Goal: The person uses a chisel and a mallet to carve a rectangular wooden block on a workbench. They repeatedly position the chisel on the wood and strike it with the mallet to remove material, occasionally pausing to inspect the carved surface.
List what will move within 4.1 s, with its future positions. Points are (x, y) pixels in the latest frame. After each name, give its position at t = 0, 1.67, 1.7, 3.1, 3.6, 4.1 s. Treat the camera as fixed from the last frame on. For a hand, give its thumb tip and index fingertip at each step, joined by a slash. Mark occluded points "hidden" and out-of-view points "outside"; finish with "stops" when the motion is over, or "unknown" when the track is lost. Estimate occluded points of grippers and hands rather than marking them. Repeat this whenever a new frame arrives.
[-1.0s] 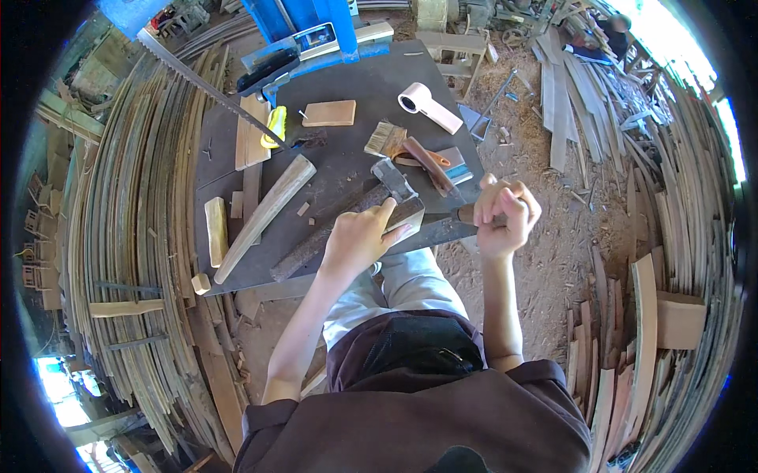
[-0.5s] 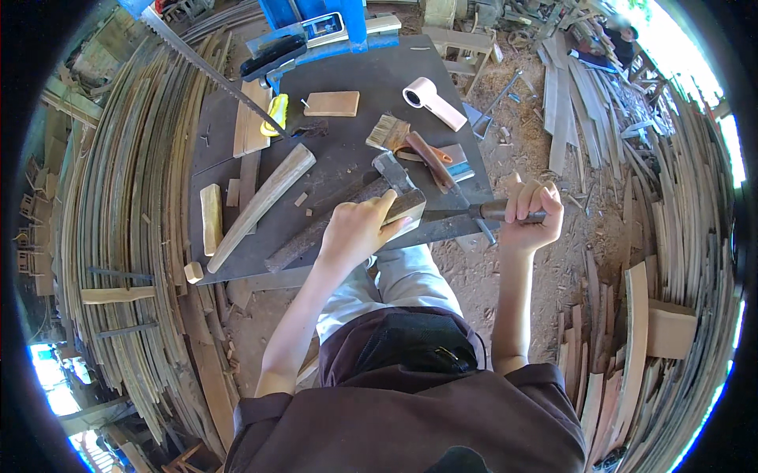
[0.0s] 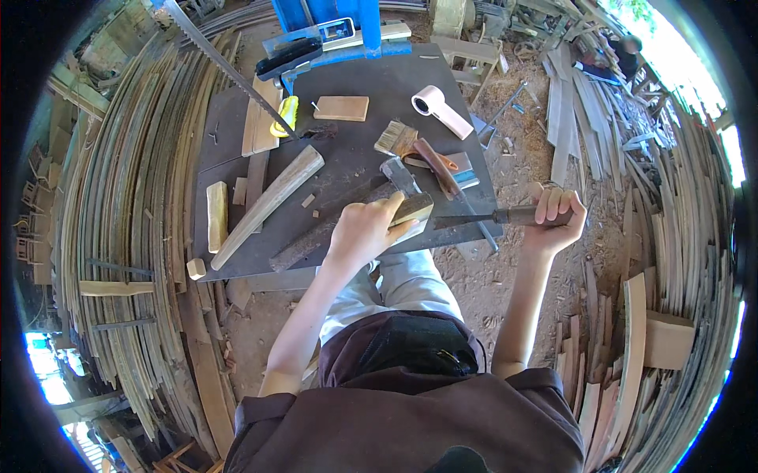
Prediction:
rectangular wooden block: (407, 215) (410, 225) (410, 225) (407, 222) (382, 234) (280, 238)
chisel with dark wooden handle: (500, 216) (470, 218) (473, 221) (480, 246) (486, 205) (444, 215)
left hand: (415, 224)/(396, 200) (415, 236)/(399, 217) (416, 236)/(398, 219) (415, 235)/(395, 213) (389, 241)/(371, 223) (242, 244)/(252, 239)
right hand: (576, 197)/(565, 213) (524, 207)/(515, 225) (520, 207)/(512, 225) (521, 256)/(511, 270) (534, 182)/(529, 194) (490, 199)/(478, 199)

